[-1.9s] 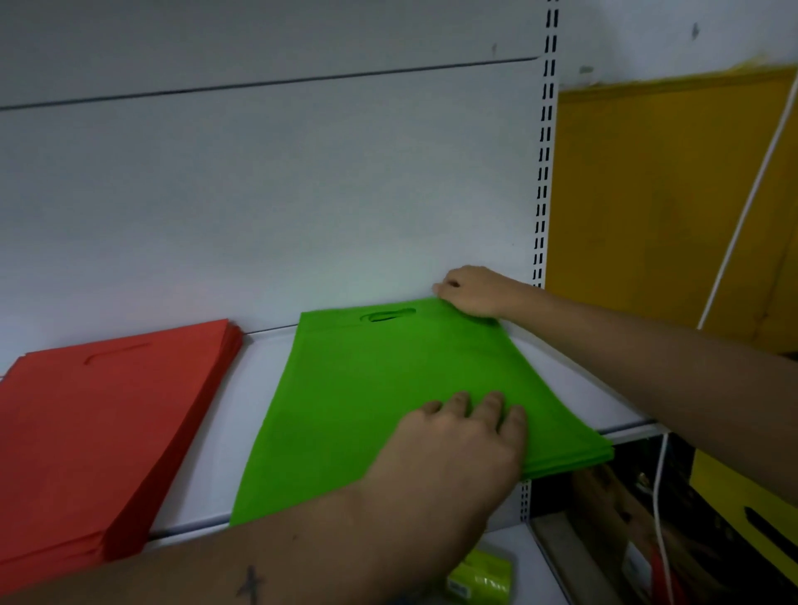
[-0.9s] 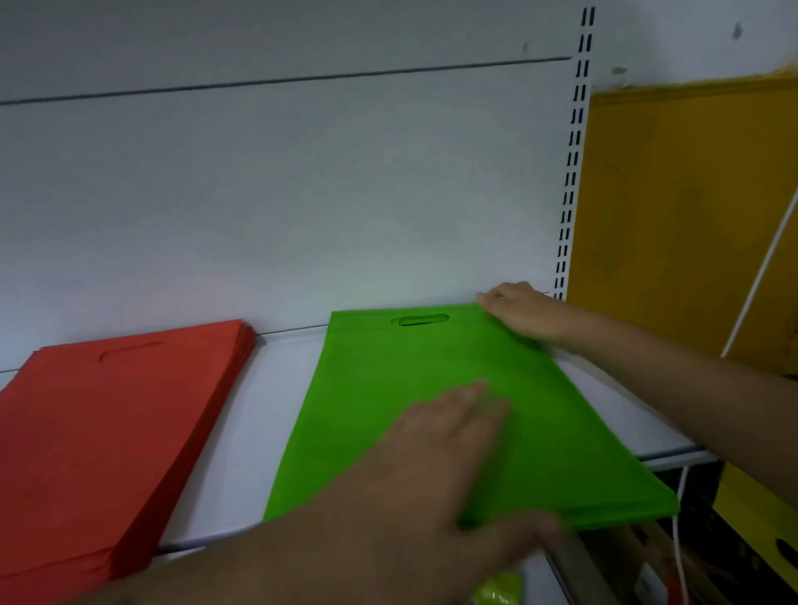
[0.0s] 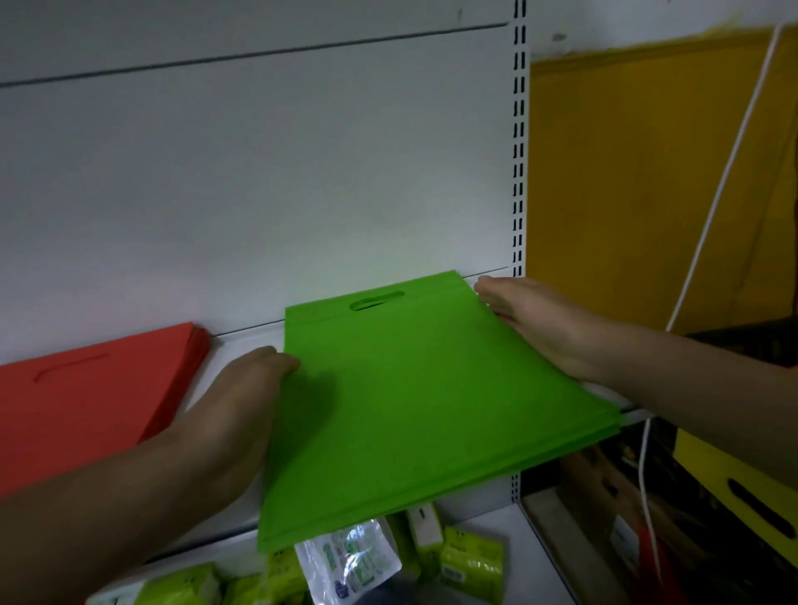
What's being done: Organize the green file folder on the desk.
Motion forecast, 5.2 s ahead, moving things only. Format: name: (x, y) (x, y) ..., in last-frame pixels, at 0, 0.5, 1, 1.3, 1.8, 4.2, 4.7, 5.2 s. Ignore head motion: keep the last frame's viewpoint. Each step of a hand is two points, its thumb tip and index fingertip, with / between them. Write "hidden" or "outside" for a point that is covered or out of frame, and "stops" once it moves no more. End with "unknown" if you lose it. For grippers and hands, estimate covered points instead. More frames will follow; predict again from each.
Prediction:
stack of green non-woven bags: (411, 380) (419, 380) hidden hidden hidden hidden (443, 351) (443, 351)
right hand: (470, 281)/(458, 295) (507, 295)/(496, 290) unknown

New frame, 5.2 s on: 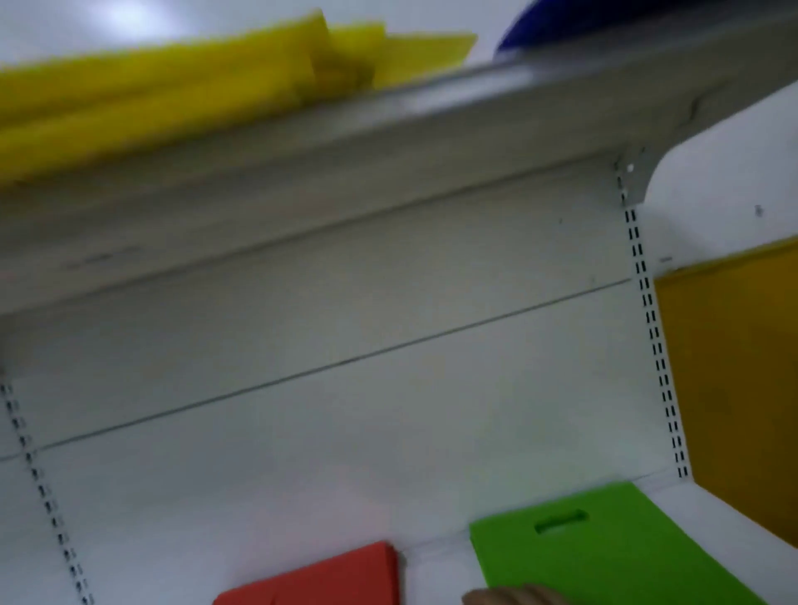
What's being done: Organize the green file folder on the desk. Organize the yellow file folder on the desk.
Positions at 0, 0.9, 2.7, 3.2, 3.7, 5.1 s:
stack of yellow non-woven bags: (212, 94) (212, 94) (221, 206) (208, 220) (215, 249) (229, 264)

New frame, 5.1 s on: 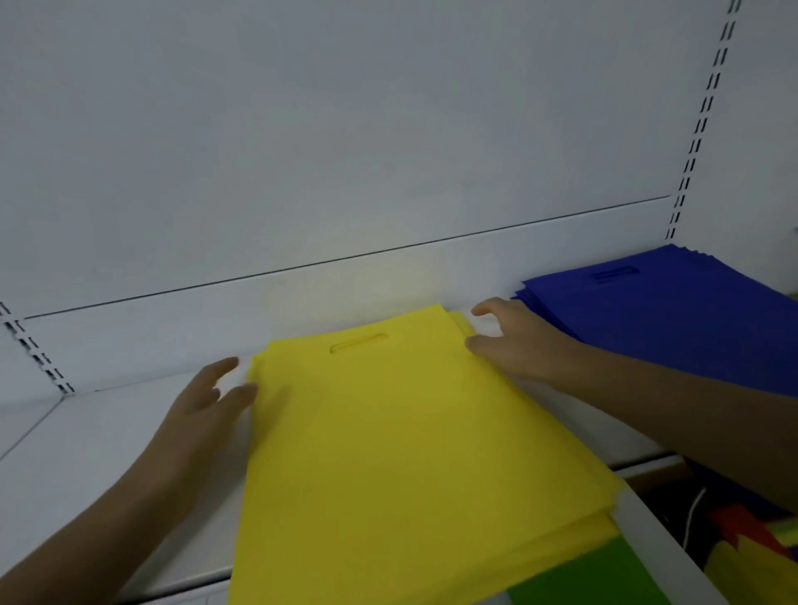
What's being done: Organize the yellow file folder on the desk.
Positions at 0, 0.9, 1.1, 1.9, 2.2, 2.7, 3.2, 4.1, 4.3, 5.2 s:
stack of yellow non-woven bags: (399, 455) (418, 461) (422, 451) (421, 446) (417, 440) (421, 447) (423, 432) (436, 444) (433, 428) (439, 432)
left hand: (261, 381)/(255, 347) (348, 391)/(325, 349) (270, 396)/(259, 357) (311, 388)/(305, 350) (315, 391)/(306, 349) (352, 402)/(349, 359) (305, 363)/(294, 333) (348, 373)/(336, 329) (328, 409)/(313, 374) (368, 351)/(378, 335)
right hand: (461, 336)/(463, 303) (426, 386)/(437, 332) (494, 349)/(502, 302) (491, 372)/(480, 329) (491, 378)/(483, 334) (462, 415)/(453, 359) (497, 338)/(511, 300) (473, 372)/(471, 310) (531, 396)/(520, 340) (533, 455)/(496, 401)

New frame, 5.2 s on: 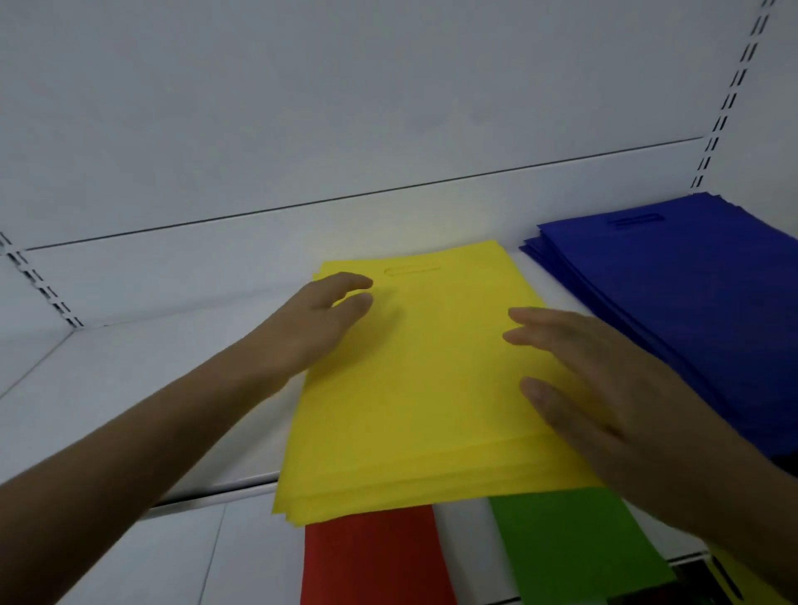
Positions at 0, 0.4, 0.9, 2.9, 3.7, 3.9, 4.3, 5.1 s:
stack of yellow non-woven bags: (436, 368) (438, 364) (455, 383) (447, 379) (416, 368) (412, 364) stops
left hand: (368, 289)/(379, 275) (406, 256)/(397, 271) (442, 262)/(416, 274) (308, 346)/(305, 302) (314, 352)/(304, 316) (269, 344)/(268, 309) (313, 381)/(308, 338) (332, 471)/(384, 427)
right hand: (529, 385)/(495, 336) (450, 500)/(431, 457) (511, 451)/(464, 430) (578, 366)/(575, 309) (534, 350)/(518, 320) (525, 354)/(522, 323) (501, 382)/(497, 316) (477, 451)/(428, 419)

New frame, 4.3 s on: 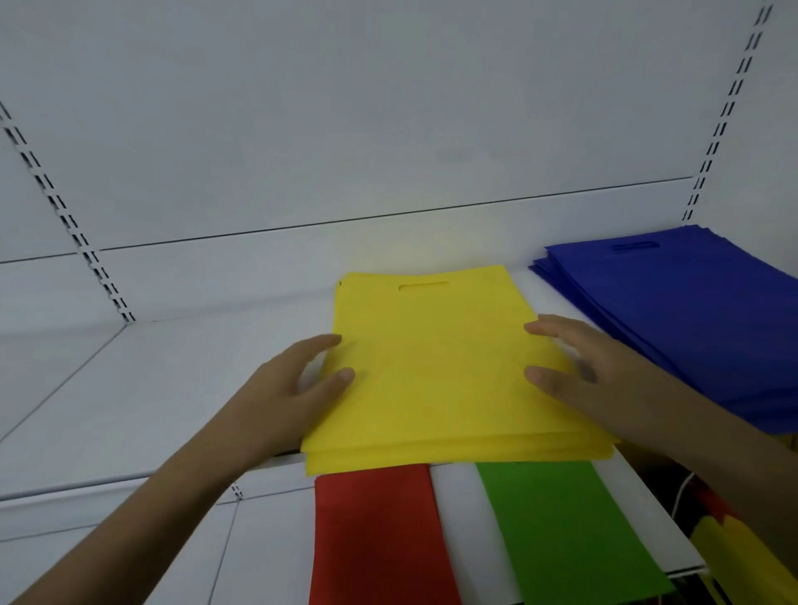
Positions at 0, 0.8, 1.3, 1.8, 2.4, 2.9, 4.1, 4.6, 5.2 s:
left hand: (362, 362)/(351, 331) (377, 436)/(417, 406) (429, 460)/(430, 423) (428, 452)/(430, 421) (442, 449)/(442, 425) (421, 445)/(441, 416) (425, 415)/(434, 407) (400, 413)/(412, 418) (429, 396)/(439, 418)
right hand: (519, 366)/(513, 317) (495, 431)/(454, 401) (495, 458)/(461, 424) (488, 442)/(458, 408) (488, 428)/(465, 401) (494, 427)/(467, 404) (516, 415)/(468, 384) (516, 420)/(488, 385) (490, 405)/(473, 386)

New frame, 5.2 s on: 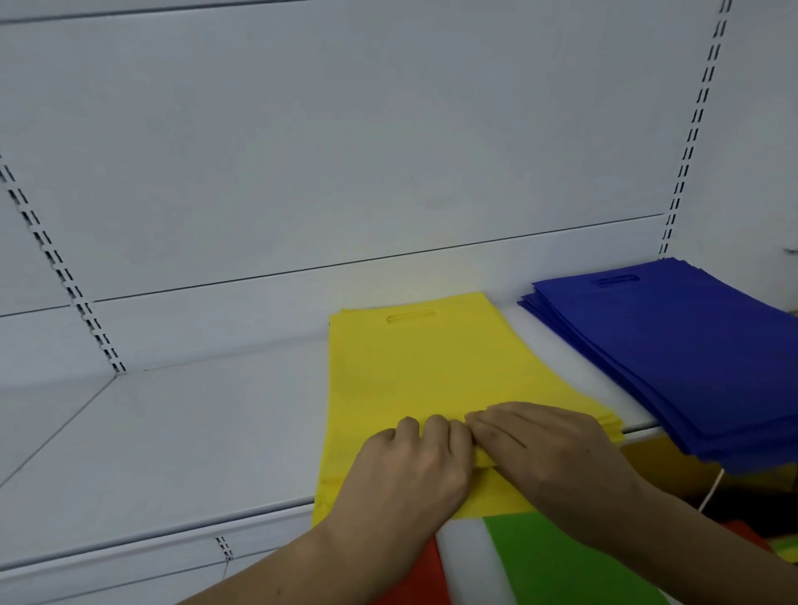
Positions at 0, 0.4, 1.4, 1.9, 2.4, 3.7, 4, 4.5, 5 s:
stack of yellow non-woven bags: (434, 387) (438, 386) (427, 394) (430, 396) (437, 416) (488, 418) (488, 423) (465, 425) (463, 417)
left hand: (425, 442)/(436, 464) (438, 447)/(441, 433) (461, 506)/(452, 445) (476, 532)/(462, 464) (337, 429)/(340, 379) (576, 480)/(572, 430) (594, 502)/(574, 448) (533, 530)/(547, 443) (593, 464)/(562, 424)
right hand: (487, 447)/(469, 428) (475, 448)/(457, 415) (488, 506)/(473, 419) (506, 497)/(487, 426) (580, 383)/(540, 374) (618, 472)/(620, 516) (626, 453)/(629, 498) (645, 459)/(625, 486) (616, 451)/(607, 411)

